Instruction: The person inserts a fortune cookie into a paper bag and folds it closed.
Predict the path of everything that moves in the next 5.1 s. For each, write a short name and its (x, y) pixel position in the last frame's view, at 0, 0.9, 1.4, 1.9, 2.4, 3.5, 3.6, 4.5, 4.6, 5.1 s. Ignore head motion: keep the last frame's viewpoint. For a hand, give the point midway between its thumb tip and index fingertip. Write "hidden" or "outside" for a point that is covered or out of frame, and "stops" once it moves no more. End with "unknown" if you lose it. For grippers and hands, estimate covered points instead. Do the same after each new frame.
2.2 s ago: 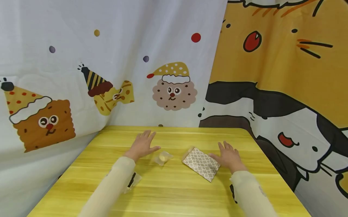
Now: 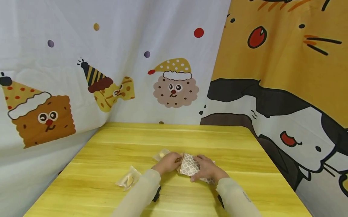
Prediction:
left hand: (182, 164) (181, 166) (182, 157) (182, 162) (181, 160) (154, 149) (154, 151) (156, 156) (156, 155) (160, 155)

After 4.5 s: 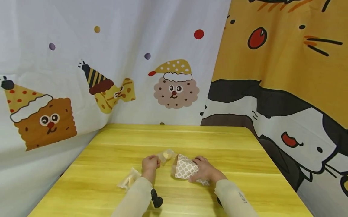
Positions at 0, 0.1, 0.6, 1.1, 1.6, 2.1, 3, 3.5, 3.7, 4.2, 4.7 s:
wrapped fortune cookie: (166, 156) (166, 156) (169, 155) (168, 151) (164, 155) (172, 163) (174, 165) hidden hidden hidden hidden
left hand: (157, 157) (157, 156) (161, 156) (162, 154) (157, 154) (166, 162) (173, 163) (177, 166) (179, 166) (175, 165) (154, 154)

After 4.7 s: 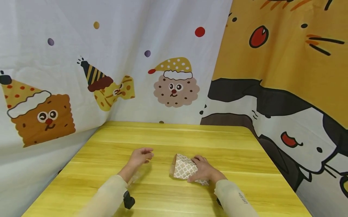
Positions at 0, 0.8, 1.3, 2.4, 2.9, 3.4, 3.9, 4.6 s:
wrapped fortune cookie: (133, 177) (133, 177) (129, 177) (153, 159) (161, 159) (170, 164) (172, 165) (173, 165)
left hand: (153, 153) (128, 170) (130, 172) (153, 155) (162, 155) (168, 159) (171, 158) (172, 162)

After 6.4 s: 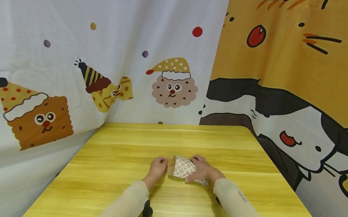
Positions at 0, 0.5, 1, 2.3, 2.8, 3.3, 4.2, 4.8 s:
patterned paper bag: (188, 169) (185, 164) (182, 143) (179, 153) (178, 151) (180, 155) (180, 159) (180, 160)
left hand: (170, 163) (173, 154) (171, 134) (175, 154) (172, 148) (173, 144) (172, 146) (175, 143)
right hand: (189, 169) (189, 154) (194, 145) (187, 146) (188, 143) (189, 142) (191, 144) (184, 142)

